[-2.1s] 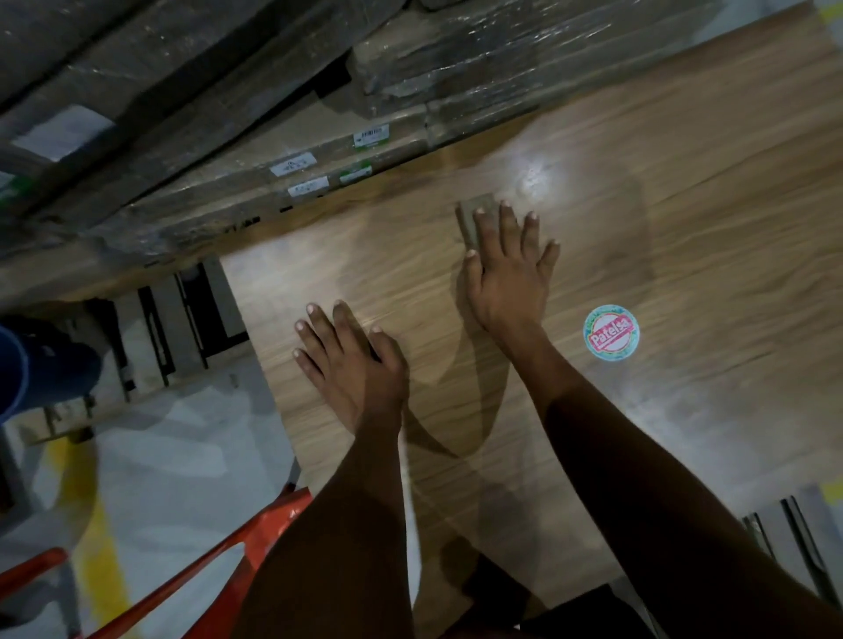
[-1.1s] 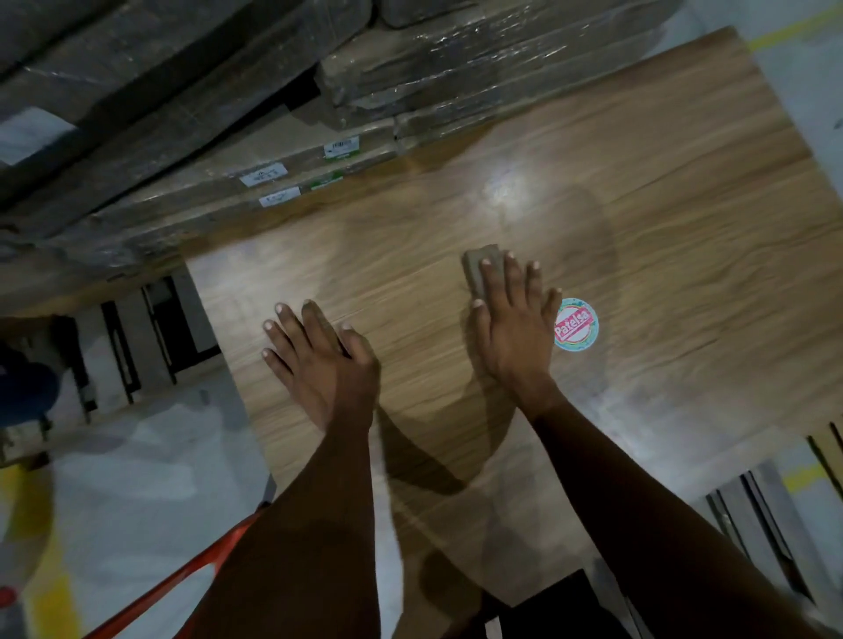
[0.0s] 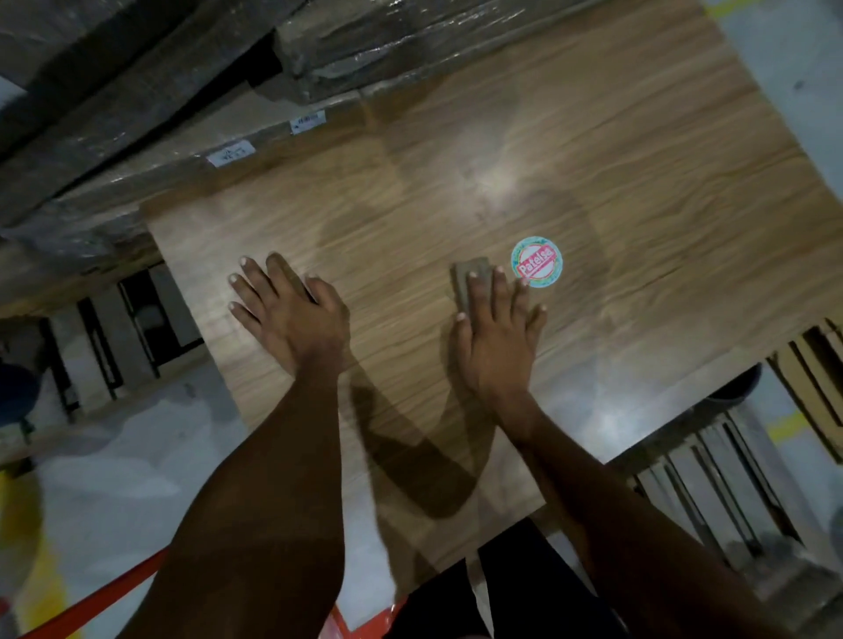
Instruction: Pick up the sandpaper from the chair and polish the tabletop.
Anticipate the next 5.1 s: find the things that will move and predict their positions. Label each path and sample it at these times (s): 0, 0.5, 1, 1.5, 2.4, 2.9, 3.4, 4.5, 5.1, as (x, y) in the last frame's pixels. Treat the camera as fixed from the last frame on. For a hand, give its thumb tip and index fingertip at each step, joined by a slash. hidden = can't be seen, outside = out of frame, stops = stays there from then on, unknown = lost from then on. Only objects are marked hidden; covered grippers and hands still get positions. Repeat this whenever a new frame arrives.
grey folded sandpaper: (474, 285) (495, 327) (511, 369) (537, 403) (614, 416) (624, 391) (606, 360) (554, 259) (479, 232)
brown folded sandpaper: (288, 279) (288, 283) (343, 351) (404, 421) (443, 417) (465, 395) (440, 370) (419, 275) (417, 273)
left hand: (308, 280)/(267, 261) (308, 283)/(269, 263) (356, 362)/(332, 331) (422, 426)/(386, 396) (442, 431)/(419, 395) (459, 411)/(453, 374) (458, 376)/(425, 349) (444, 263)/(400, 259) (440, 265)/(396, 258)
right hand: (464, 318)/(479, 277) (486, 361)/(499, 320) (508, 406)/(513, 362) (532, 441)/(538, 393) (614, 449)/(615, 402) (623, 428)/(623, 382) (599, 394)/(603, 350) (550, 292)/(559, 250) (480, 264)/(481, 222)

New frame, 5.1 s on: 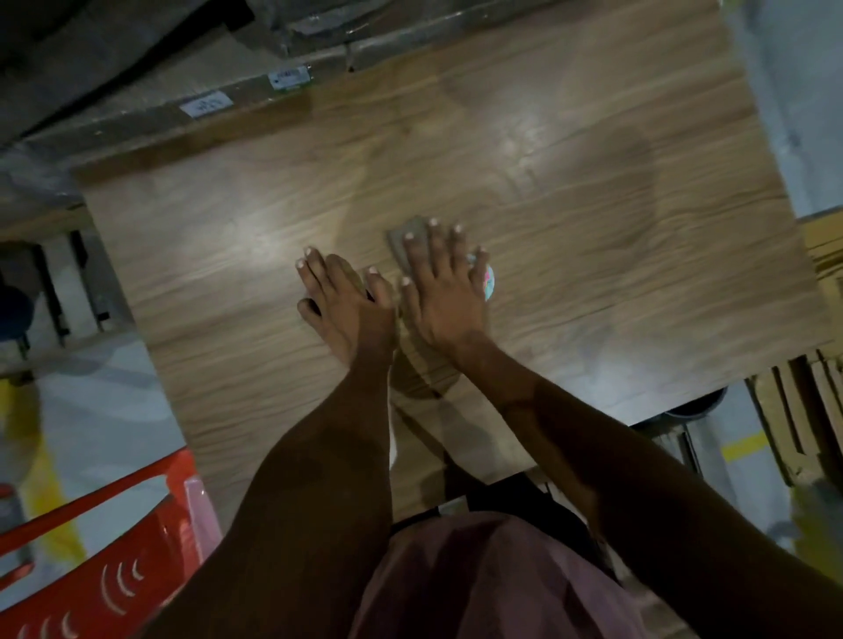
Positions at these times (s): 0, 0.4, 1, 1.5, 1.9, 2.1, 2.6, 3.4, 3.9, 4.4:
grey folded sandpaper: (414, 244) (446, 168) (401, 157) (389, 102) (422, 53) (367, 89) (410, 89) (482, 97) (488, 116) (490, 164)
brown folded sandpaper: (345, 278) (347, 278) (338, 261) (340, 230) (341, 231) (339, 231) (339, 231) (420, 197) (410, 189) (406, 191)
left hand: (367, 274)/(328, 259) (369, 274)/(332, 262) (355, 252)/(330, 250) (360, 239)/(330, 209) (359, 238)/(328, 209) (360, 236)/(328, 208) (361, 237)/(329, 208) (429, 192)/(406, 156) (419, 201)/(400, 168) (416, 204)/(392, 179)
right hand: (409, 277)/(418, 233) (432, 198)/(451, 162) (399, 193)/(407, 151) (381, 131)/(393, 92) (405, 74)/(430, 41) (369, 123)/(372, 89) (409, 119)/(414, 82) (477, 123)/(486, 88) (480, 148)/(491, 111) (484, 198)/(495, 159)

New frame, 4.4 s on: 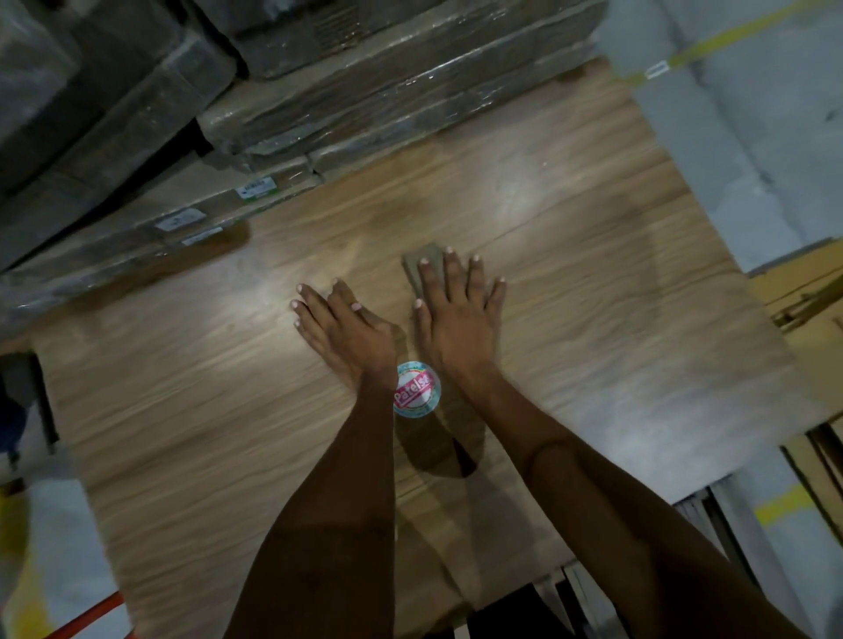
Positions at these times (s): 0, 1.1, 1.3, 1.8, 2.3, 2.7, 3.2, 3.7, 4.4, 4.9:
grey folded sandpaper: (427, 269) (444, 393) (501, 381) (533, 433) (541, 487) (482, 526) (509, 555) (567, 516) (608, 462) (587, 415)
brown folded sandpaper: (346, 302) (365, 329) (369, 402) (365, 419) (386, 449) (397, 499) (449, 530) (468, 517) (447, 434) (448, 426)
left hand: (356, 314)/(332, 291) (369, 342)/(360, 316) (378, 419)/(365, 381) (374, 434)/(360, 397) (397, 468)/(378, 427) (409, 516)/(392, 469) (466, 548)/(432, 508) (498, 531)/(446, 501) (474, 429)/(423, 421) (476, 418)/(421, 411)
right hand: (424, 302)/(432, 262) (443, 428)/(450, 382) (493, 416)/(507, 374) (525, 464)/(540, 421) (530, 520)/(550, 476) (482, 573)/(483, 515) (541, 588)/(509, 540) (591, 550)/(567, 498) (610, 497)/(611, 447) (588, 448)/(593, 403)

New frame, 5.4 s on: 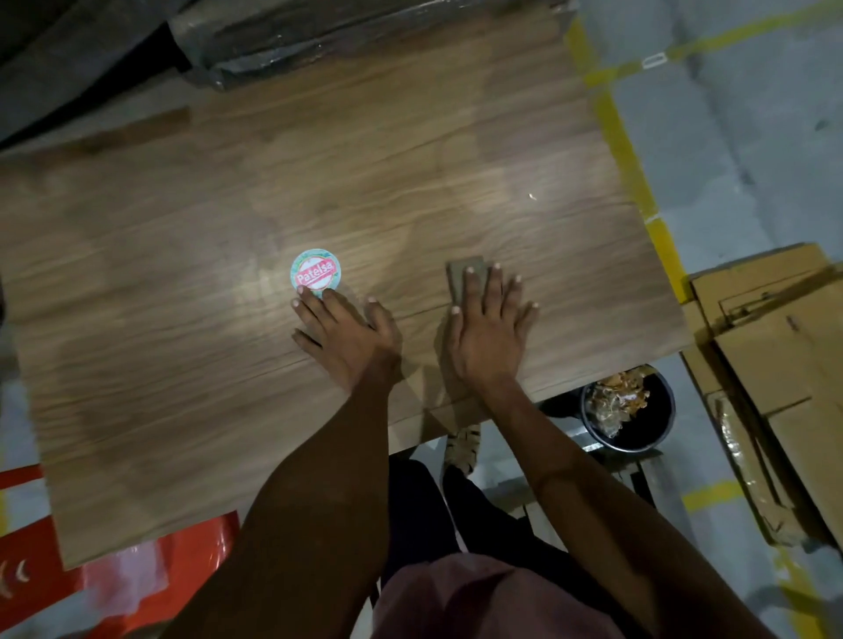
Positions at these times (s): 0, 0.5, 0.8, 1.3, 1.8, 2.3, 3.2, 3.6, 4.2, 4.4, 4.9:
grey folded sandpaper: (468, 282) (447, 249) (431, 237) (444, 196) (416, 169) (387, 143) (359, 144) (382, 111) (350, 79) (388, 55) (428, 47)
brown folded sandpaper: (344, 310) (347, 307) (349, 303) (350, 303) (350, 303) (350, 304) (300, 180) stops
left hand: (370, 306)/(323, 297) (370, 306)/(327, 292) (371, 307)/(332, 285) (371, 307)/(331, 286) (370, 306)/(331, 287) (371, 310)/(332, 288) (316, 183)/(291, 166) stops
right hand: (461, 308)/(477, 271) (438, 275)/(453, 240) (429, 265)/(438, 228) (437, 221)/(452, 186) (407, 197)/(423, 163) (373, 176)/(390, 143) (356, 173)/(370, 138) (368, 136)/(389, 106) (347, 103)/(354, 72) (379, 78)/(395, 51) (413, 73)/(428, 47)

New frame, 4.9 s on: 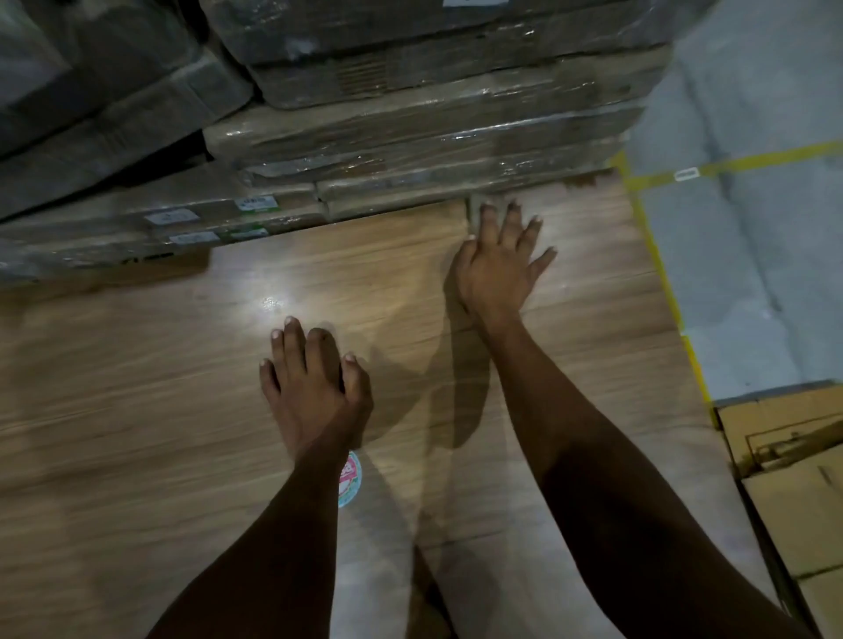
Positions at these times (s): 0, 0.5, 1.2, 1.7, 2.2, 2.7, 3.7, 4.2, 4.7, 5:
grey folded sandpaper: (490, 217) (461, 279) (523, 325) (558, 394) (545, 440) (533, 488) (599, 571) (625, 621) (658, 606) (661, 591)
brown folded sandpaper: (324, 356) (324, 356) (339, 367) (355, 372) (434, 504) (435, 509) (434, 517) (433, 512) (500, 555) (500, 555)
left hand: (346, 363)/(322, 338) (345, 363)/(319, 339) (354, 364)/(334, 354) (366, 376)/(364, 370) (452, 529)/(426, 474) (455, 530)/(427, 475) (457, 530)/(428, 478) (458, 527)/(425, 478) (528, 575)/(486, 523) (527, 572)/(488, 524)
right hand: (471, 244)/(488, 212) (456, 310)/(462, 270) (512, 354)/(528, 316) (540, 424)/(561, 384) (532, 477)/(551, 431) (524, 528)/(541, 476) (588, 608)/(608, 559) outside/(634, 607) outside/(663, 590) (645, 624)/(669, 576)

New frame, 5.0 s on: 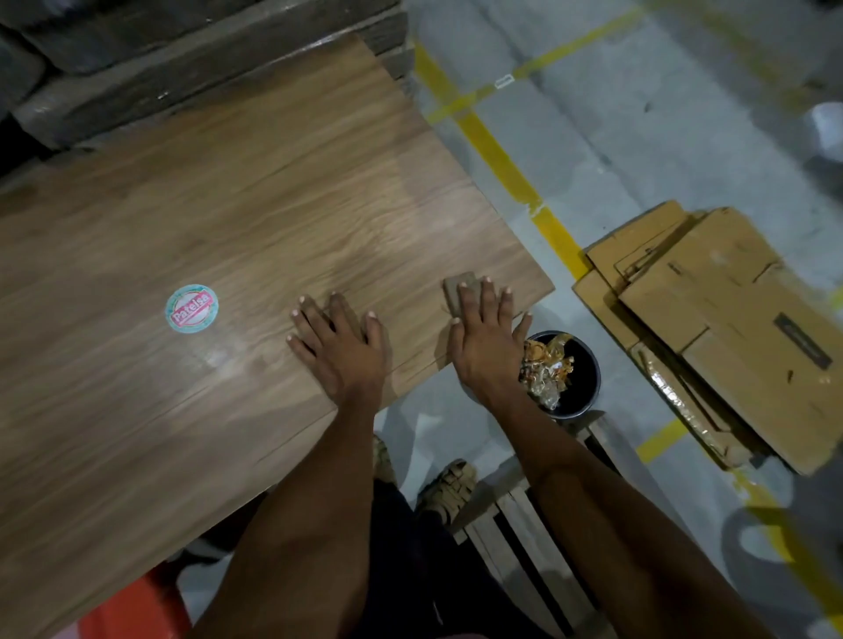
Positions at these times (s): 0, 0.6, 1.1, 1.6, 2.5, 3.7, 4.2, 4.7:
grey folded sandpaper: (464, 295) (434, 264) (395, 235) (378, 212) (361, 132) (316, 82) (339, 56) (337, 65)
brown folded sandpaper: (344, 316) (328, 297) (331, 278) (311, 229) (290, 186) stops
left hand: (365, 318)/(329, 300) (349, 299)/(317, 288) (346, 276)/(319, 271) (326, 227)/(303, 223) (309, 178)/(281, 180) stops
right hand: (459, 321)/(468, 285) (425, 291)/(436, 256) (394, 261)/(402, 225) (379, 236)/(381, 203) (363, 155)/(364, 127) (323, 101)/(321, 79) (338, 74)/(343, 52) (340, 85)/(343, 65)

